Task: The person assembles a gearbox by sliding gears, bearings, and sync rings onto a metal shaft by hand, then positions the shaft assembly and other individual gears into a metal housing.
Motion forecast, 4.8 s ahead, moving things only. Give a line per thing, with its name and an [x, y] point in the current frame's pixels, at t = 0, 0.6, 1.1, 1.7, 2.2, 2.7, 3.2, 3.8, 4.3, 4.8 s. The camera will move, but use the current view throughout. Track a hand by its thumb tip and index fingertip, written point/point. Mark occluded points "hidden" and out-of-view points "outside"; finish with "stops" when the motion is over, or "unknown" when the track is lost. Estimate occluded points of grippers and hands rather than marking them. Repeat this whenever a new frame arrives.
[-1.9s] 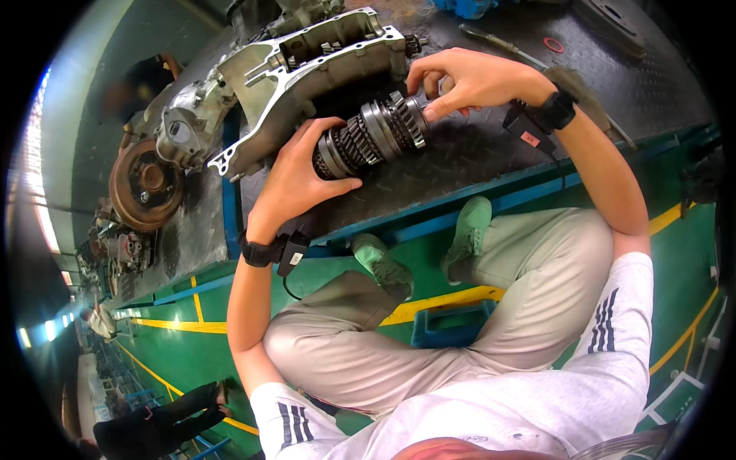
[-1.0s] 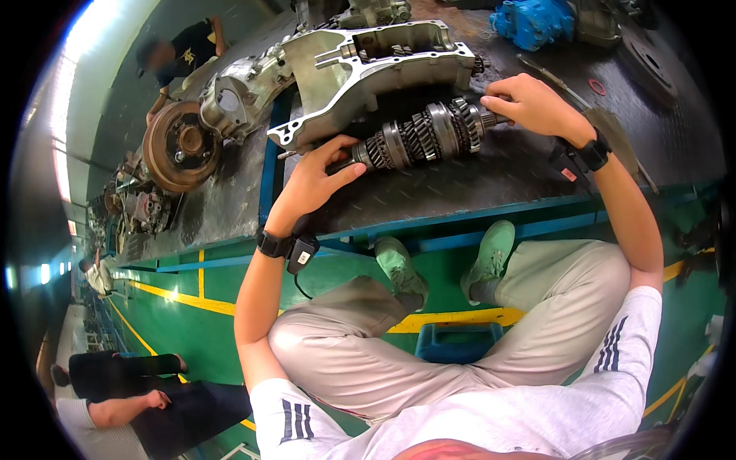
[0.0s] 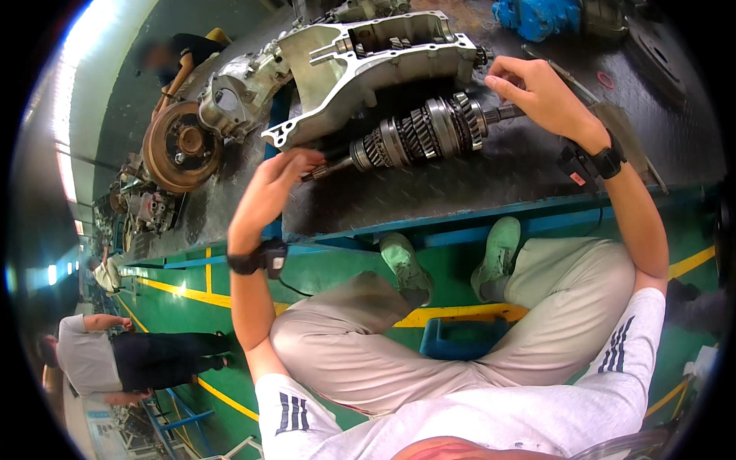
splined steel gear shaft: [423, 133] [415, 122] [417, 116] [431, 140] [438, 129] [436, 128] [449, 124] [449, 120] [449, 121] [441, 124]
silver ball bearing: [477, 120] [471, 103] [470, 103] [480, 131] [480, 123] [479, 115] [550, 101] [546, 102] [542, 102] [543, 96]
steel helical gear with toothed collar: [462, 123] [457, 107] [456, 106] [467, 134] [468, 122] [462, 125] [456, 123] [456, 121] [458, 121] [469, 120]
grooved steel synchronizer hub: [443, 128] [437, 113] [437, 109] [444, 138] [440, 130] [436, 129] [430, 128] [429, 125] [432, 125] [437, 125]
dark steel helical gear: [423, 133] [418, 121] [417, 116] [426, 144] [421, 130] [416, 130] [412, 128] [411, 125] [414, 126] [418, 125]
left hand: [302, 156]/[317, 157] [271, 206]/[265, 116] [282, 198]/[293, 137] [392, 187]/[395, 113] [433, 154]/[429, 102] [430, 154]/[427, 104] [426, 149]/[424, 101] [424, 146]/[421, 100] [427, 147]/[424, 100] [431, 151]/[426, 98]
right hand: [488, 81]/[496, 84] [489, 99]/[492, 89] [496, 107]/[495, 86] [493, 162]/[464, 100] [478, 151]/[465, 100] [492, 128]/[474, 95] [552, 113]/[545, 103] [536, 97]/[543, 88] [516, 78]/[555, 96] [469, 156]/[457, 87]

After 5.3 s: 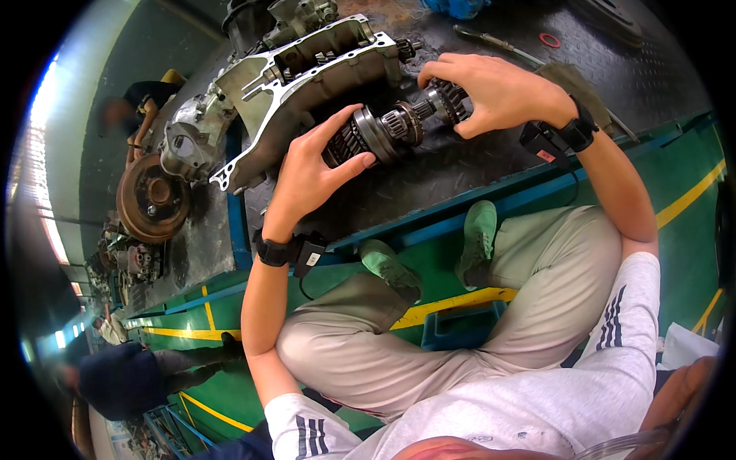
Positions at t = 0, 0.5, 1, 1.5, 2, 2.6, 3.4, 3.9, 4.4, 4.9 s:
splined steel gear shaft: [377, 130] [380, 139] [345, 167] [348, 164] [353, 162] [353, 162] [354, 162] [351, 165] stops
steel helical gear with toothed collar: [446, 101] [451, 96] [409, 120] [424, 96] [436, 77] [443, 83] stops
brass synchronizer ring: [409, 122] [406, 127] [368, 155] [366, 154] [371, 151] [371, 152] [394, 127] [407, 114] hidden hidden
needle roller bearing sleeve: [394, 123] [388, 135] [345, 167] [345, 167] [349, 165] [349, 164] [349, 165] [351, 165] [357, 161] [381, 145]
grooved steel synchronizer hub: [374, 135] [368, 145] [325, 178] [327, 177] [330, 175] stops
dark steel helical gear: [353, 140] [349, 153] [307, 188] [307, 187] [310, 184] stops
left hand: [369, 160]/[358, 108] [361, 177]/[353, 114] [322, 205]/[310, 146] [321, 206]/[309, 149] [329, 204]/[311, 145] [325, 203]/[317, 144] stops
right hand: [463, 119]/[432, 80] [465, 119]/[439, 81] [427, 153]/[403, 110] [443, 64]/[449, 31] [437, 102]/[431, 63] [405, 132]/[386, 90] [400, 78]/[434, 59] [401, 107]/[411, 91] [364, 163]/[358, 145] [391, 157]/[383, 145]

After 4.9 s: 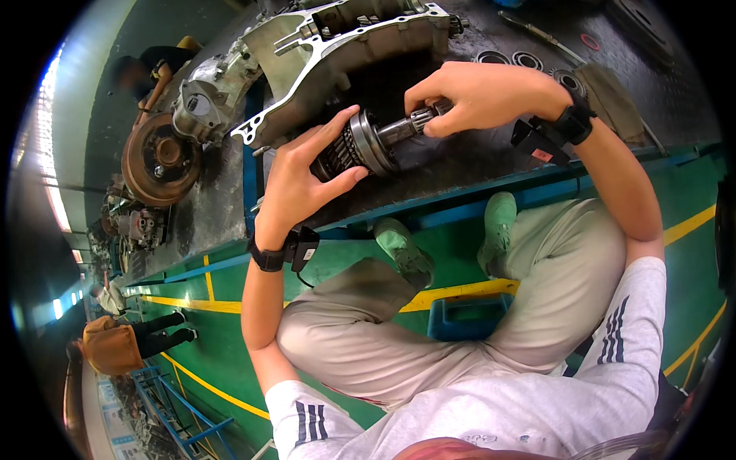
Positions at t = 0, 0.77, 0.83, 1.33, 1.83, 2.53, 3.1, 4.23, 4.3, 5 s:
splined steel gear shaft: [389, 135] [382, 137] [384, 133] [404, 128] [412, 128] [388, 136] hidden hidden hidden hidden
needle roller bearing sleeve: [423, 118] [466, 101] [483, 90] hidden hidden hidden hidden hidden hidden hidden
grooved steel synchronizer hub: [370, 143] [365, 144] [367, 140] [367, 144] [373, 137] [381, 129] hidden hidden hidden hidden
left hand: [363, 175]/[356, 108] [359, 173]/[352, 109] [358, 171]/[351, 108] [341, 164]/[331, 110] [350, 174]/[340, 115] [378, 145]/[364, 103] [232, 349]/[221, 344] [263, 418]/[258, 416] [248, 428]/[239, 425] [140, 422]/[145, 423]
right hand: [434, 131]/[424, 119] [464, 123]/[456, 100] [475, 114]/[471, 96] [501, 40]/[493, 53] [496, 84]/[485, 84] [551, 67]/[538, 53] [531, 99]/[531, 101] [387, 284]/[378, 275] [361, 287]/[367, 291] [239, 339]/[251, 338]

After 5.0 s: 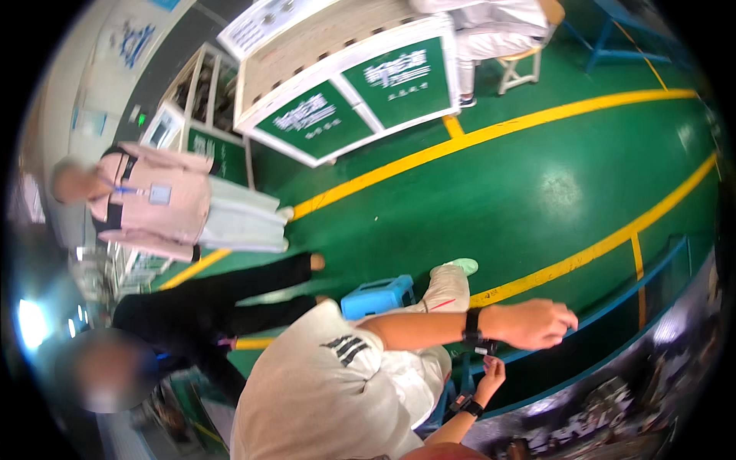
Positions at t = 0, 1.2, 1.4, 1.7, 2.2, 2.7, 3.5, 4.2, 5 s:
splined steel gear shaft: hidden [389, 452] [389, 452] [399, 447] [401, 450] [406, 448] [397, 447] [397, 450] [401, 444]
grooved steel synchronizer hub: hidden [390, 452] [390, 452] [401, 447] [404, 452] [411, 449] [400, 448] [360, 458] [386, 455]
left hand: [556, 344]/[553, 338] [422, 434]/[424, 445] [409, 441]/[412, 458] [413, 437]/[420, 451] [409, 445]/[418, 457] [416, 441]/[424, 454] [402, 441]/[410, 451] [403, 444]/[405, 453] [403, 438]/[403, 451]
right hand: [495, 360]/[488, 360] [348, 444]/[348, 450] [371, 448]/outside [406, 433]/[411, 453] [404, 439]/[410, 452] [407, 435]/[414, 451] [399, 437]/[403, 454] [359, 451]/outside [401, 453]/[401, 459]

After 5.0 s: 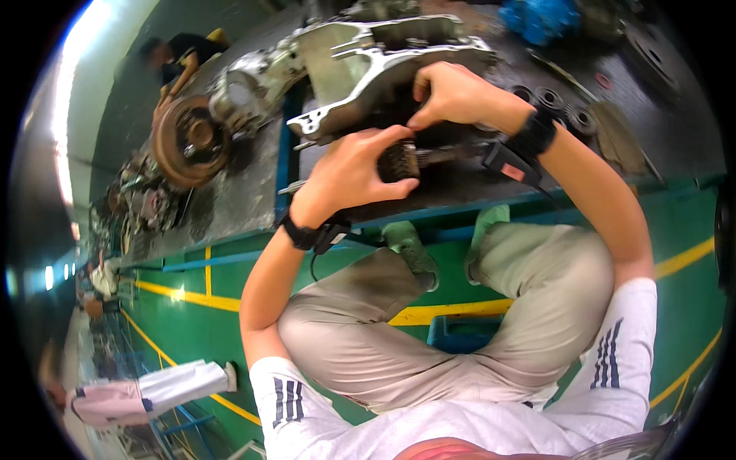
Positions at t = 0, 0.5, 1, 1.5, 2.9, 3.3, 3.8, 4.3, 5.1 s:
splined steel gear shaft: [419, 159] [425, 159] [423, 157] [428, 153] [416, 155] [408, 152] [453, 133] [437, 143] [398, 169]
grooved steel synchronizer hub: [471, 106] [432, 114] [424, 111] [417, 112] stops
brass synchronizer ring: [412, 160] [416, 161] [413, 159] [414, 154] [423, 148] [426, 147] [521, 132] [528, 122] [522, 128]
dark steel helical gear: [399, 161] [403, 162] [402, 159] [403, 154] [404, 152] [398, 154] [426, 140] [407, 151] [375, 174]
left hand: [410, 184]/[410, 135] [410, 185]/[410, 138] [410, 183]/[412, 137] [417, 179]/[405, 134] [418, 177]/[399, 133] [413, 185]/[398, 134] [434, 177]/[410, 136] [422, 180]/[387, 157] [387, 203]/[361, 167]
right hand: [419, 126]/[427, 99] [444, 138]/[435, 110] [440, 124]/[436, 100] [489, 114]/[482, 103] [416, 178]/[419, 135] [426, 178]/[421, 136] [534, 150]/[502, 110] [541, 144]/[519, 119] [542, 148]/[513, 118]

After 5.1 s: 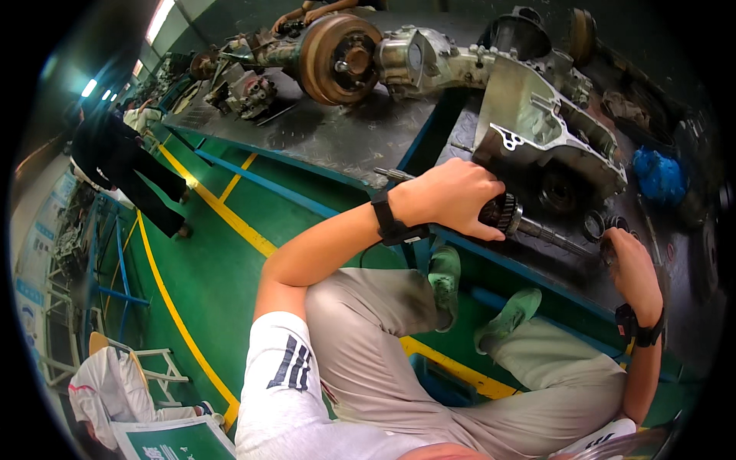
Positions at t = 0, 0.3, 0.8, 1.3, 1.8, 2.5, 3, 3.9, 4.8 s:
splined steel gear shaft: [513, 221] [512, 230] [506, 215] [505, 217] [513, 210] [520, 207] [521, 216] [489, 203] [504, 221]
brass synchronizer ring: [607, 252] [599, 277] hidden hidden hidden [605, 271] stops
dark steel helical gear: [504, 214] [499, 220] [495, 208] [500, 212] [509, 205] [514, 204] [515, 210] [570, 229] [619, 205]
left hand: [492, 242]/[487, 198] [483, 243]/[482, 201] [487, 235]/[484, 195] [489, 233]/[483, 194] [491, 218]/[499, 193] [495, 210]/[502, 186] [493, 219]/[498, 197] [468, 204]/[473, 184] [475, 213]/[485, 192]
right hand: [610, 275]/[608, 241] [601, 296]/[599, 261] [544, 266]/[555, 201] [491, 229]/[502, 182] [502, 218]/[509, 177] [505, 219]/[517, 181] [502, 229]/[517, 191] [554, 239]/[568, 215] [617, 204]/[608, 186]

